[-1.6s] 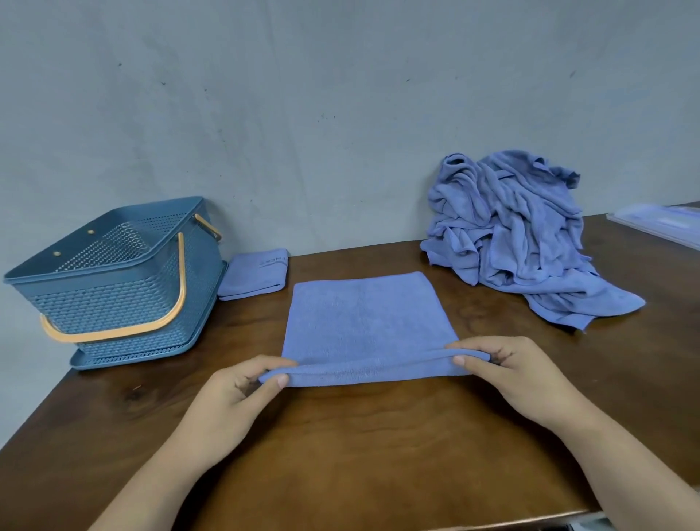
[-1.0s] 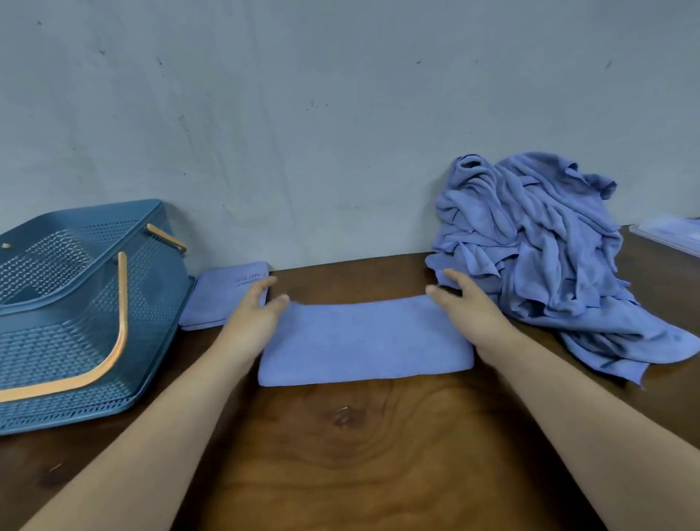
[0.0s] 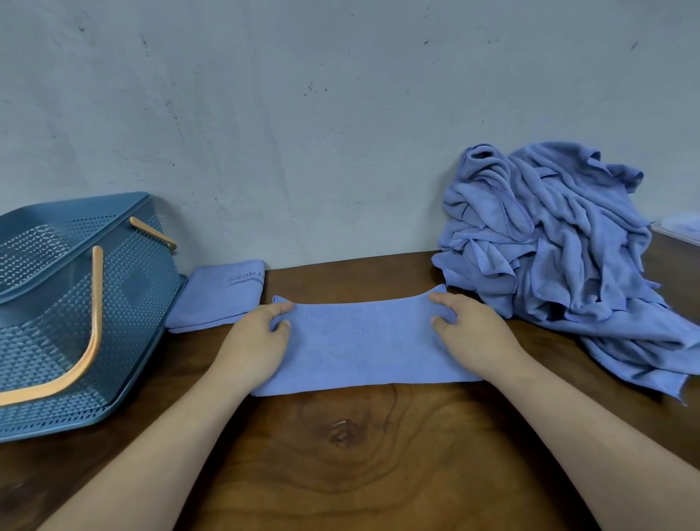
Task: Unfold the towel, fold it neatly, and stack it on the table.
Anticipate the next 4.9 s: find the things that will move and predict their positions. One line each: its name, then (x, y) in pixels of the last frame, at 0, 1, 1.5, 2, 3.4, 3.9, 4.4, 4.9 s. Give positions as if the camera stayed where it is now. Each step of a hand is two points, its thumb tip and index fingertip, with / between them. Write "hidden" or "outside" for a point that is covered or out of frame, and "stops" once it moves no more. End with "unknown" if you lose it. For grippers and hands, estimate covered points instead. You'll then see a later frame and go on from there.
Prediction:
blue microfiber towel: (366, 344) (367, 342) (367, 342) (387, 344) (391, 386) (395, 386) (385, 390) (368, 391)
left hand: (284, 320)/(291, 299) (359, 362)/(353, 317) (350, 363)/(334, 313) (398, 343)/(391, 304) (427, 401)/(402, 329) (380, 400)/(364, 341) (313, 430)/(303, 356) (313, 428)/(299, 353)
right hand: (440, 317)/(431, 293) (376, 364)/(387, 309) (423, 367)/(415, 311) (429, 320)/(417, 317) (447, 360)/(440, 340) (460, 380)/(458, 322) (451, 410)/(447, 327) (398, 333)/(369, 294)

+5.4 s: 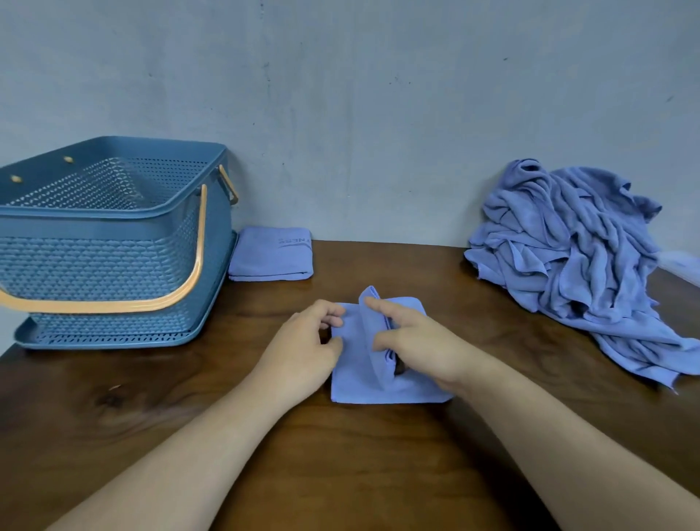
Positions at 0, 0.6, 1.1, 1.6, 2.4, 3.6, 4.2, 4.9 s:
blue microfiber towel: (385, 353) (389, 352) (378, 351) (374, 349) (385, 351) (338, 292) (274, 233) (271, 242)
left hand: (334, 339)/(348, 315) (356, 323)/(356, 298) (346, 333)/(343, 318) (341, 312)/(338, 324) (366, 333)/(329, 297) (274, 263)/(291, 259) (247, 266)/(236, 253) (253, 275)/(239, 261)
right hand: (380, 343)/(367, 296) (424, 321)/(399, 308) (373, 375)/(380, 312) (371, 374)/(380, 311) (407, 323)/(416, 330) (361, 259)/(348, 249) (286, 223)/(284, 218) (286, 240)/(298, 217)

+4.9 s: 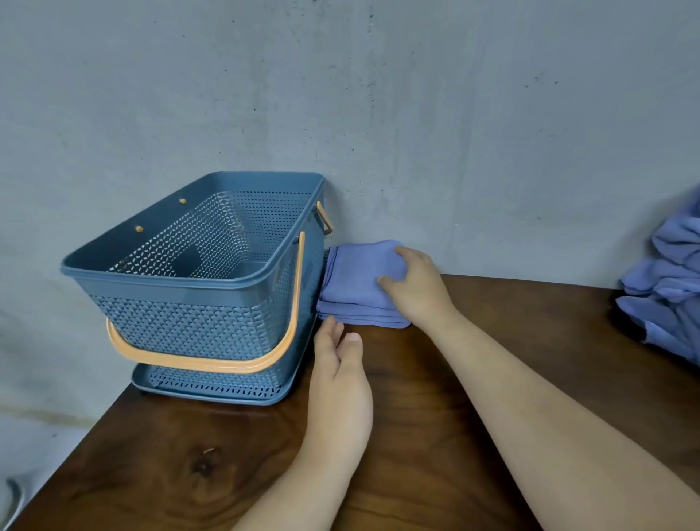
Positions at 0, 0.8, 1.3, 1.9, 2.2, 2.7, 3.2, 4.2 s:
blue towel with Yoga Fitness logo: hidden hidden hidden hidden hidden hidden outside (659, 365)
left hand: (350, 333)/(334, 308) (351, 333)/(339, 310) (354, 335)/(344, 310) (415, 362)/(409, 332) (476, 429)/(477, 384) (491, 388)/(487, 368) (485, 377)/(483, 355) (539, 419)/(548, 370)
right hand: (382, 277)/(395, 249) (340, 302)/(330, 287) (338, 303)/(331, 280) (476, 382)/(469, 335) (649, 425)/(634, 378) outside outside (617, 382)/(608, 343)

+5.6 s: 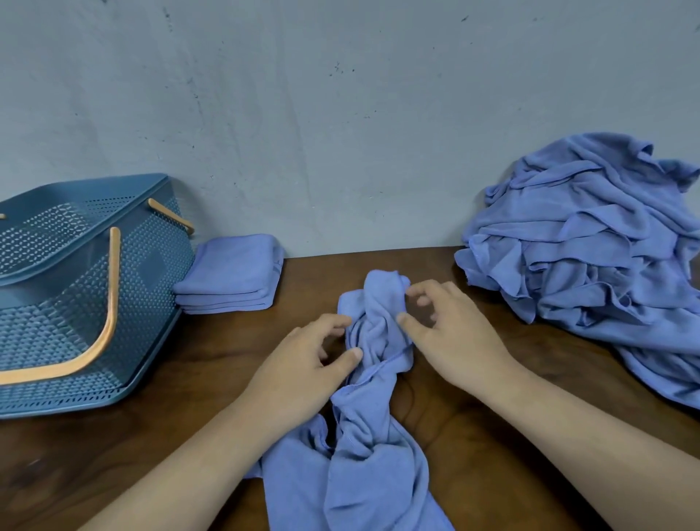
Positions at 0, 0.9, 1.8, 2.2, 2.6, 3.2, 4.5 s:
blue towel with Yoga Fitness logo: (361, 422) (356, 400) (355, 385) (356, 384) (371, 351) (386, 377) (377, 405)
left hand: (358, 349)/(357, 319) (311, 335)/(319, 335) (291, 342)/(312, 340) (325, 377)/(332, 379) (308, 357)/(319, 361) (323, 410)/(364, 388) (273, 409)/(279, 421)
right hand: (401, 316)/(403, 296) (424, 307)/(423, 297) (465, 325)/(437, 341) (395, 375)/(380, 381) (450, 349)/(418, 351) (463, 405)/(432, 407) (430, 364)/(422, 379)

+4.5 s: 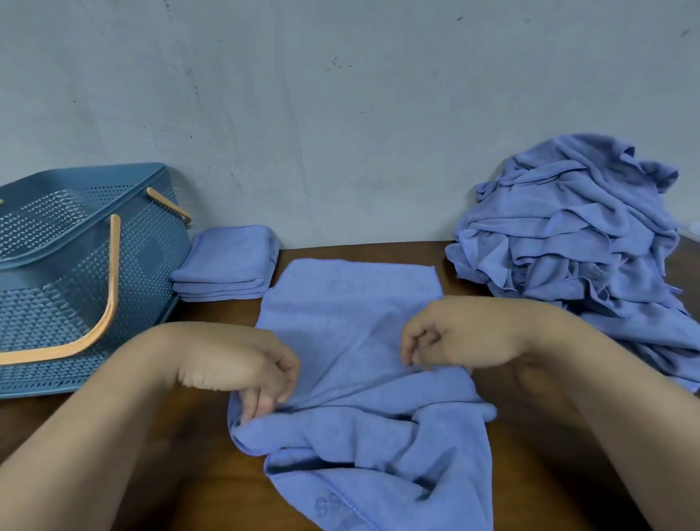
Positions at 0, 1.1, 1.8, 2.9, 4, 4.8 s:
blue towel with Yoga Fitness logo: (366, 389) (374, 374) (364, 382) (388, 464) (370, 429) (368, 435)
left hand: (268, 390)/(274, 402) (340, 327)/(329, 289) (259, 357)/(262, 371) outside (256, 496)/(246, 521) (257, 506)/(251, 509)
right hand: (418, 351)/(409, 365) (391, 279)/(396, 250) (457, 359)/(446, 354) (582, 500)/outside (511, 487)/(490, 454) (510, 469)/(524, 494)

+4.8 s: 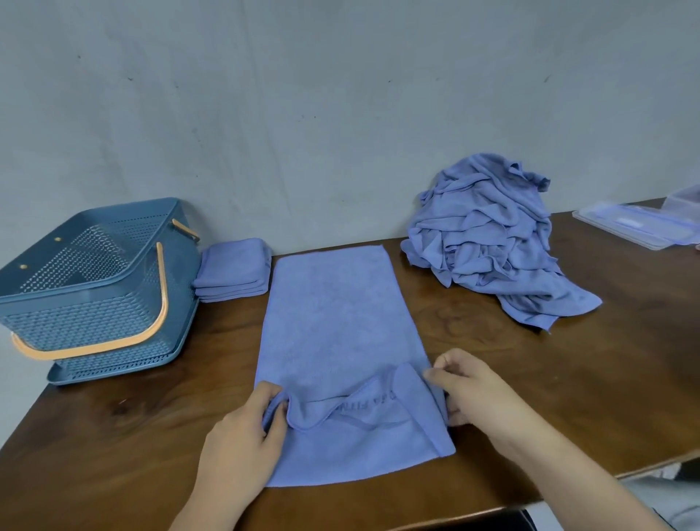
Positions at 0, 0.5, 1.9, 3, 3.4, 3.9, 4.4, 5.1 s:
blue towel with Yoga Fitness logo: (348, 367) (343, 367) (343, 370) (360, 405) (364, 402) (341, 340) (357, 358) (369, 363)
left hand: (284, 411)/(281, 412) (284, 412)/(281, 410) (284, 408)/(281, 409) (296, 462)/(280, 482) (273, 411)/(288, 424) (253, 266)/(254, 280) (343, 319)/(335, 291) (314, 315)/(308, 293)
right hand: (429, 371)/(437, 383) (434, 431)/(420, 389) (411, 427)/(412, 424) (470, 427)/(486, 434) (462, 374)/(443, 376) (401, 237)/(394, 236) (352, 311)/(350, 285) (391, 305)/(389, 282)

